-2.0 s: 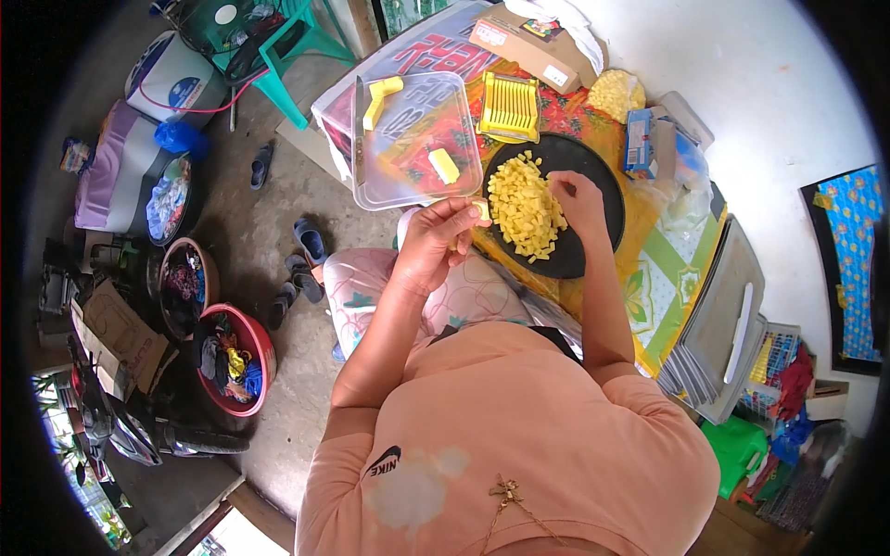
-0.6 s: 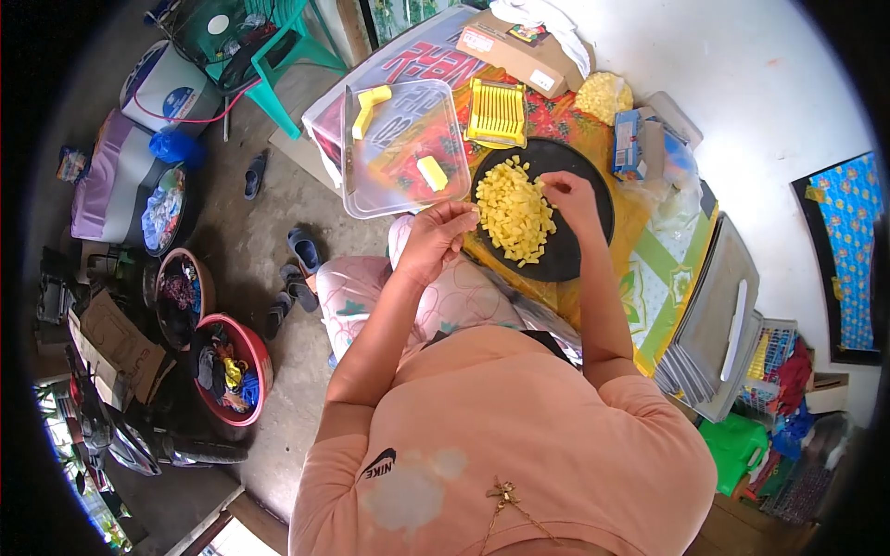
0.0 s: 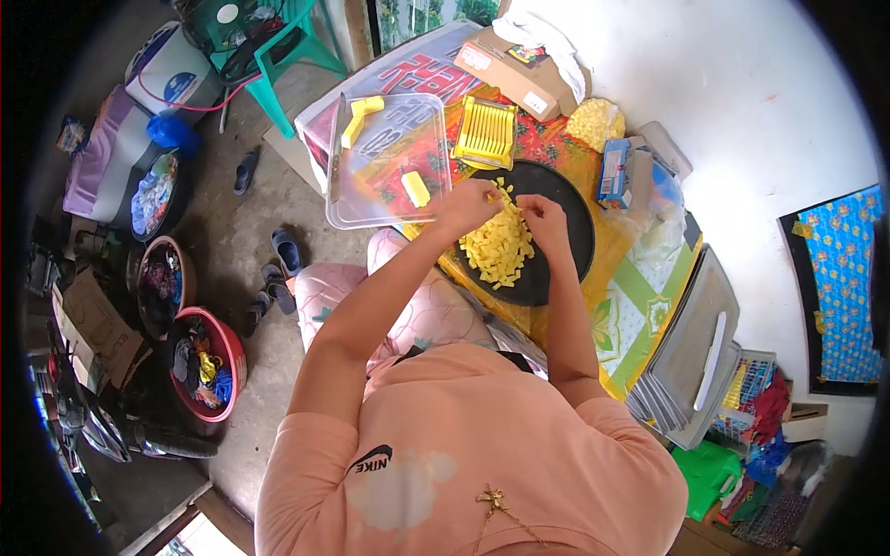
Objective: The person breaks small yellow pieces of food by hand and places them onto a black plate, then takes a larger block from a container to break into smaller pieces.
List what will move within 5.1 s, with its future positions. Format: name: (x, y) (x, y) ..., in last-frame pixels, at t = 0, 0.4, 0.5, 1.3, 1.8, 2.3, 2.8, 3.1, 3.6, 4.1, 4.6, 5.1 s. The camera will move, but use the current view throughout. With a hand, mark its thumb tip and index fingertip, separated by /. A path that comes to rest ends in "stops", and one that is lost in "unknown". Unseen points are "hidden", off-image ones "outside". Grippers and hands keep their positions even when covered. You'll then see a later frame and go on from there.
small yellow cheese piece: hidden hidden hidden (467, 208) (486, 216) (495, 224) hidden hidden hidden hidden hidden hidden
yellow cheese block: (416, 188) (416, 188) (416, 188) (416, 188) (416, 188) (416, 188) (416, 188) (416, 188) (416, 188) (416, 188) (408, 185) (383, 204)
left hand: (499, 208)/(494, 199) (501, 197)/(493, 196) (490, 186)/(487, 195) (441, 183)/(467, 183) (475, 219)/(482, 217) (484, 222)/(493, 220) (493, 232)/(490, 223) (510, 227)/(510, 218) (504, 229)/(507, 214) (405, 228)/(398, 215) (376, 217)/(378, 210) (371, 213)/(377, 204)
right hand: (528, 210)/(522, 198) (526, 215)/(517, 202) (524, 212)/(517, 198) (472, 222)/(481, 204) (493, 228)/(493, 208) (505, 230)/(500, 215) (536, 226)/(535, 219) (536, 233)/(535, 225) (540, 229)/(542, 222) (454, 211)/(457, 194) (405, 197)/(414, 169) (385, 225)/(389, 184)

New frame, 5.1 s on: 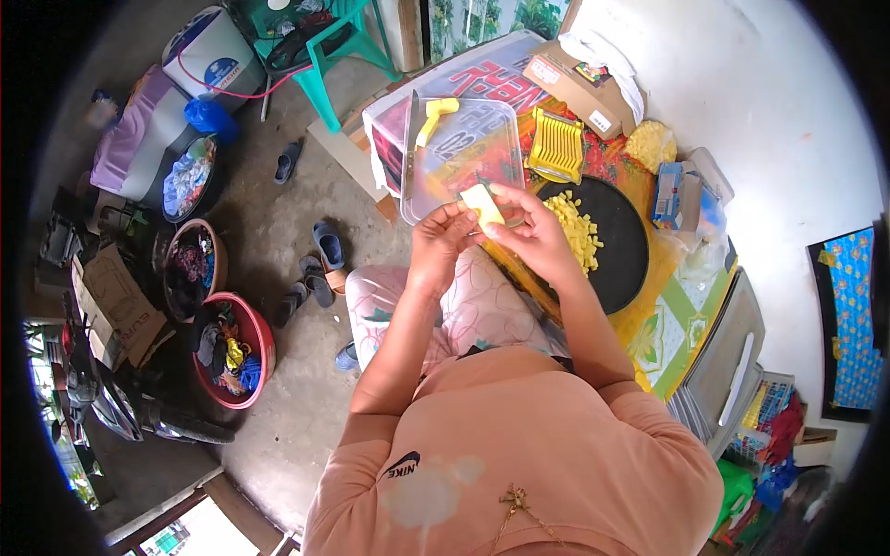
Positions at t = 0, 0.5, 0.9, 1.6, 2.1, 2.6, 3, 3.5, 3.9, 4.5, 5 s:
yellow cheese block: (483, 207) (502, 221) (505, 226) (505, 242) (499, 253) (506, 256) (509, 263) (512, 263) (512, 260) (523, 252) (502, 197)
yellow cheese strip: hidden hidden hidden hidden hidden hidden hidden hidden hidden (499, 259) (468, 237)
left hand: (471, 214)/(474, 206) (505, 252)/(500, 206) (510, 255)/(504, 207) (500, 254)/(501, 217) (492, 250)/(498, 225) (493, 248)/(505, 228) (488, 240)/(506, 237) (485, 237)/(507, 239) (498, 253)/(507, 232) (500, 264)/(509, 235) (464, 234)/(469, 216)
right hand: (490, 228)/(494, 188) (517, 240)/(518, 195) (521, 247)/(520, 203) (519, 248)/(514, 210) (514, 255)/(506, 213) (517, 250)/(507, 217) (517, 246)/(506, 223) (519, 244)/(508, 223) (520, 241)/(509, 221) (530, 234)/(517, 215) (500, 189)/(507, 174)

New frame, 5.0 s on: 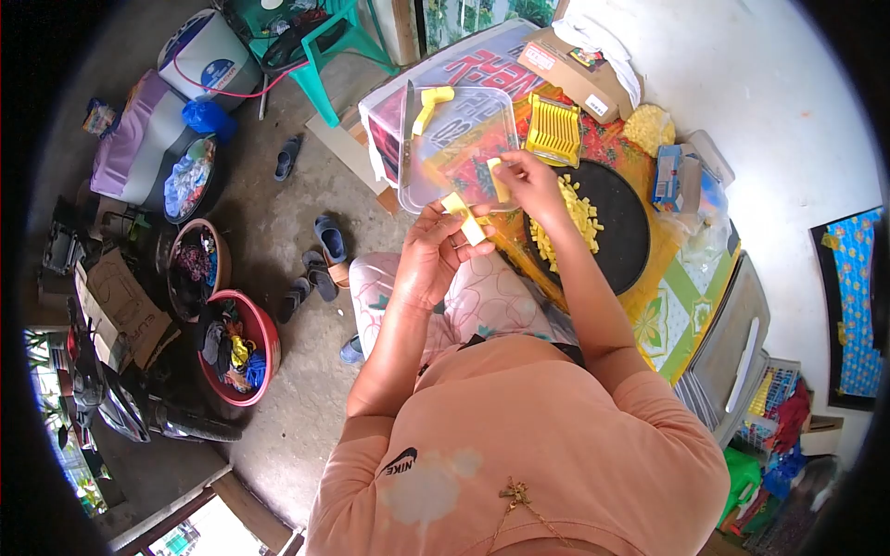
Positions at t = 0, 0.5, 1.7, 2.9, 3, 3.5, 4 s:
yellow cheese strip: (463, 218) (467, 209) (498, 242) (502, 244) (502, 247) (507, 245) (511, 248)
left hand: (459, 214)/(464, 198) (467, 223)/(469, 211) (506, 255)/(504, 234) (497, 228)/(513, 220) (496, 230)/(515, 221) (510, 250)/(509, 221) (515, 251)/(514, 224)
right hand: (496, 171)/(502, 157) (482, 174)/(485, 159) (528, 239)/(519, 214) (532, 244)/(531, 220) (532, 245)/(529, 222) (534, 244)/(526, 209) (542, 244)/(532, 210)

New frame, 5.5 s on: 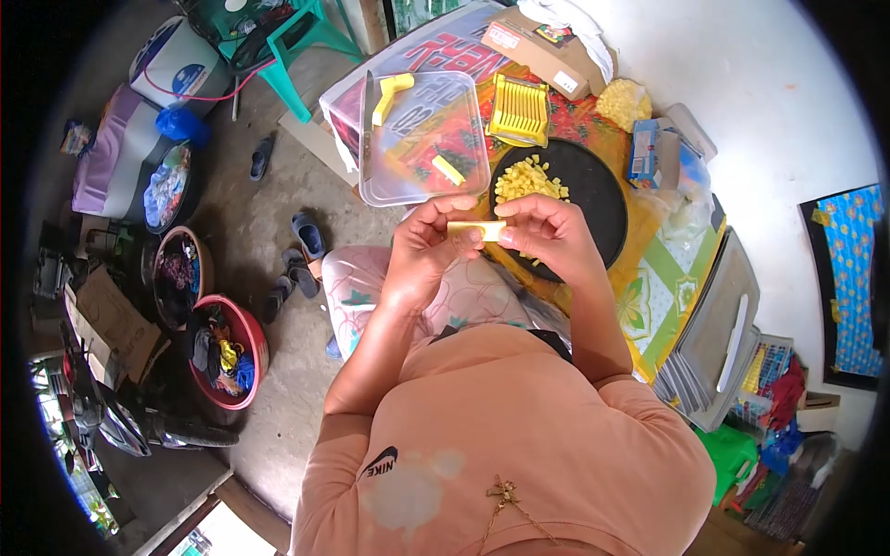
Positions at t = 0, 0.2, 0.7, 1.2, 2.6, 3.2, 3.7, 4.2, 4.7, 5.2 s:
yellow cheese strip: (476, 229) (476, 231) (473, 223) (510, 226) (498, 234) (508, 246) (513, 253) (514, 246) (508, 244) (493, 248)
left hand: (476, 234)/(471, 202) (475, 234)/(471, 200) (470, 227)/(473, 207) (501, 227)/(505, 211) (491, 234)/(495, 212) (506, 250)/(505, 225) (508, 255)/(510, 230) (501, 245)/(510, 229) (494, 244)/(498, 221) (481, 247)/(482, 224)
right hand: (507, 236)/(499, 212) (508, 236)/(499, 217) (561, 209)/(561, 198) (566, 221)/(564, 211) (566, 221)/(568, 210) (529, 258)/(524, 234) (534, 263)/(526, 241) (567, 224)/(567, 211) (540, 236)/(534, 221) (509, 256)/(504, 236)

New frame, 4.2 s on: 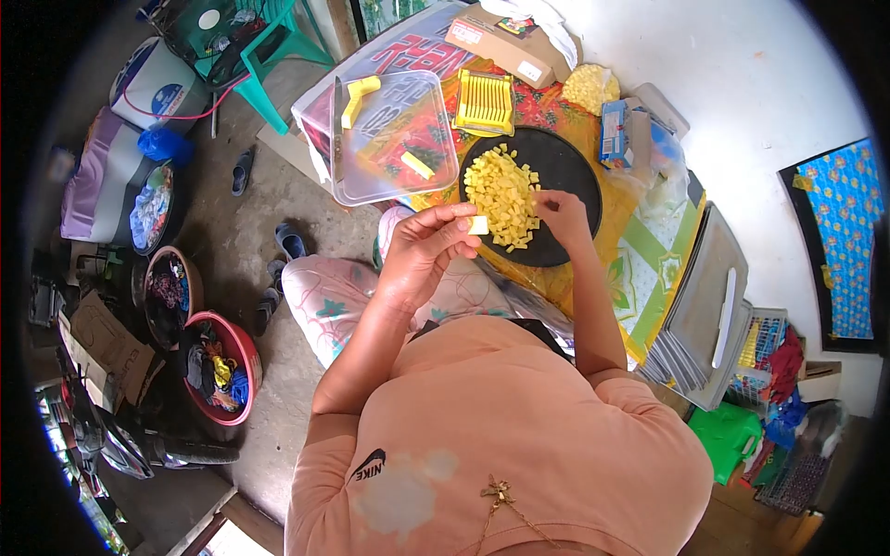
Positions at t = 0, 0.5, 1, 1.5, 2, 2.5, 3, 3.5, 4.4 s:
yellow cheese strip: (476, 225) (471, 224) (455, 228) (450, 224) (461, 219) (467, 222) (465, 224) (452, 223) (466, 226)
left hand: (463, 224)/(471, 209) (457, 224)/(459, 203) (443, 228)/(443, 206) (438, 226)/(442, 208) (446, 220)/(451, 207) (454, 223)/(453, 204) (454, 228)/(452, 205) (443, 227)/(442, 207) (456, 233)/(454, 209)
right hand: (538, 206)/(536, 194) (504, 215)/(498, 201) (472, 235)/(466, 217) (524, 202)/(520, 190) (535, 206)/(533, 197) (513, 203)/(509, 191) (478, 232)/(470, 213) (517, 219)/(519, 214) (475, 237)/(466, 216)

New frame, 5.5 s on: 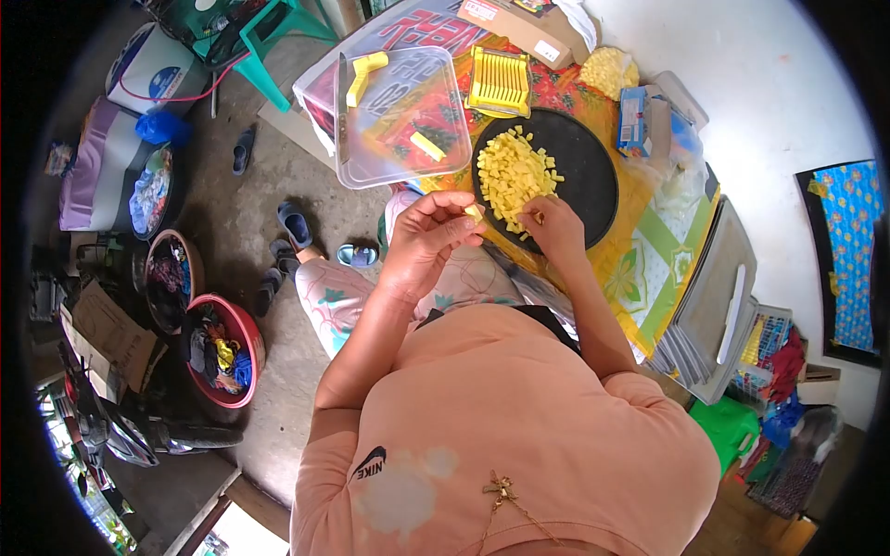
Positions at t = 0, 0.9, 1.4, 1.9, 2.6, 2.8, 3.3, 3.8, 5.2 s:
yellow cheese block: (427, 146) (427, 146) (427, 146) (427, 146) (427, 146) (427, 146) (423, 143) (414, 186) (414, 215)
yellow cheese strip: (474, 211) (508, 227) hidden hidden hidden hidden hidden hidden hidden
left hand: (467, 222)/(468, 199) (489, 234)/(489, 204) (444, 206)/(445, 190) (437, 204)/(439, 190) (424, 200)/(427, 187) (417, 201)/(419, 189) (402, 192)/(402, 179) (414, 210)/(413, 178) (405, 227)/(412, 202)
right hand: (524, 216)/(532, 211) (516, 228)/(510, 215) (537, 193)/(545, 188) (526, 199)/(539, 186) (498, 177)/(503, 167) (447, 163)/(450, 148) (424, 143)/(426, 127) (428, 200)/(421, 156) (427, 216)/(416, 177)

